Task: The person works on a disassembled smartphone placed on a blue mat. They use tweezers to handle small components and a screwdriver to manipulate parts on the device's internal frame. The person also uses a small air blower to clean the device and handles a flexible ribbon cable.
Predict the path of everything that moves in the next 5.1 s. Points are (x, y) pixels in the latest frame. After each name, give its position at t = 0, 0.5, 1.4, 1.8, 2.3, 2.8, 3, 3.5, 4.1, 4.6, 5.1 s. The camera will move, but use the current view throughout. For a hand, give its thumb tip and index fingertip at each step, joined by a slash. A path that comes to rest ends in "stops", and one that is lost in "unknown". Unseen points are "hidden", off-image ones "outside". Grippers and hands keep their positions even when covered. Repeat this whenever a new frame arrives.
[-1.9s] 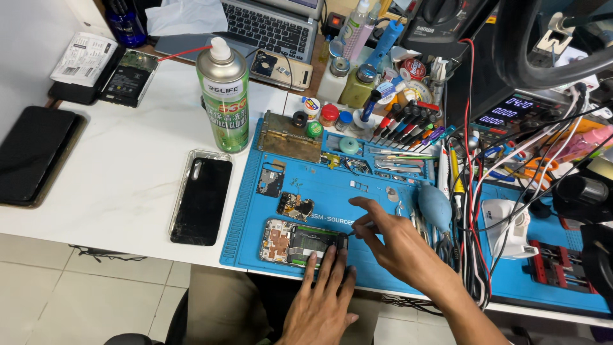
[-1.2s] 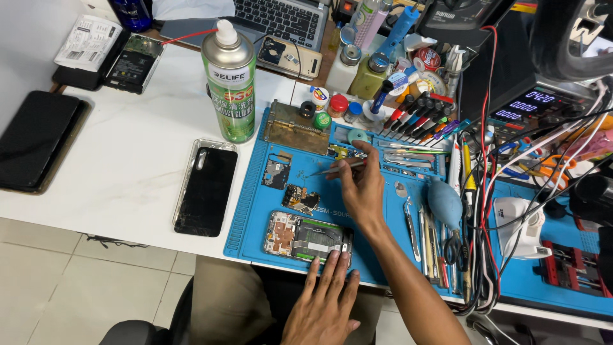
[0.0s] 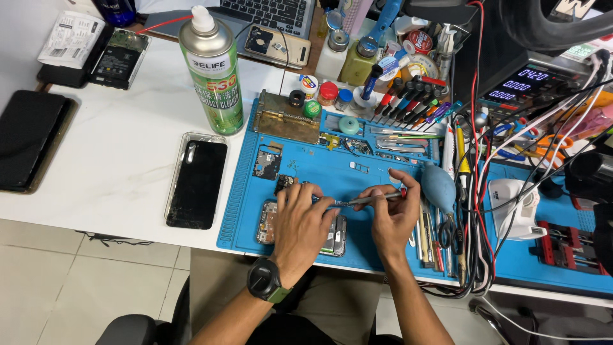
slim silver precision screwdriver with red cap: (369, 199) (372, 199) (375, 211) (373, 208) (357, 208) (353, 206) (351, 210) (355, 204) (355, 207) (356, 191) (365, 200)
left hand: (336, 209)/(330, 204) (335, 206)/(332, 207) (345, 267)/(345, 250) (347, 275)/(347, 258) (335, 274)/(345, 258) (326, 282)/(345, 258) (327, 283)/(345, 259) (329, 285)/(344, 259) (341, 291)/(344, 259) stops
right hand: (378, 191)/(392, 169) (379, 191)/(394, 170) (372, 206)/(379, 187) (367, 203)/(373, 184) (352, 204)/(355, 198) (349, 204)/(343, 180) (350, 201)/(348, 187) (352, 207)/(339, 178) (348, 205)/(340, 180) (352, 186)/(357, 157) (366, 195)/(374, 166)

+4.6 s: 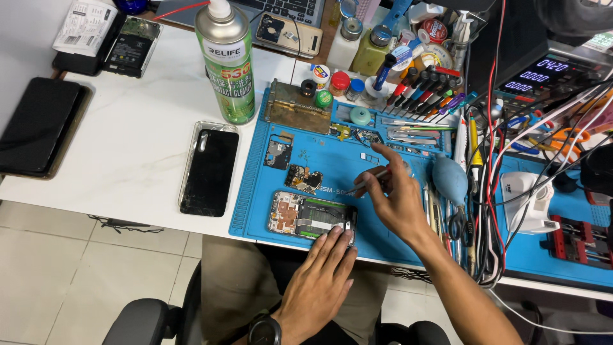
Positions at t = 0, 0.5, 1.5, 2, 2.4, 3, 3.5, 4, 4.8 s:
slim silver precision screwdriver with red cap: (369, 182) (378, 191) (385, 222) (384, 221) (371, 214) (363, 216) (359, 215) (361, 215) (369, 211)
right hand: (364, 177)/(370, 148) (379, 185)/(388, 157) (397, 214)/(409, 202) (396, 213)/(408, 202) (364, 220)/(361, 194) (363, 224)/(344, 182) (365, 218)/(340, 181) (363, 220)/(339, 189) (358, 217)/(347, 184)

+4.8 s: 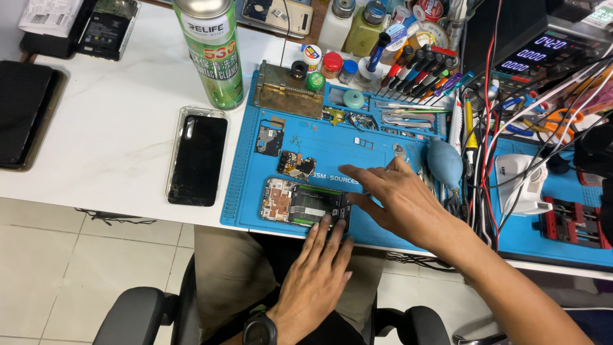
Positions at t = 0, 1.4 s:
slim silver precision screwdriver with red cap: (362, 196) (334, 133)
right hand: (351, 202)/(339, 169) (337, 124)/(349, 100)

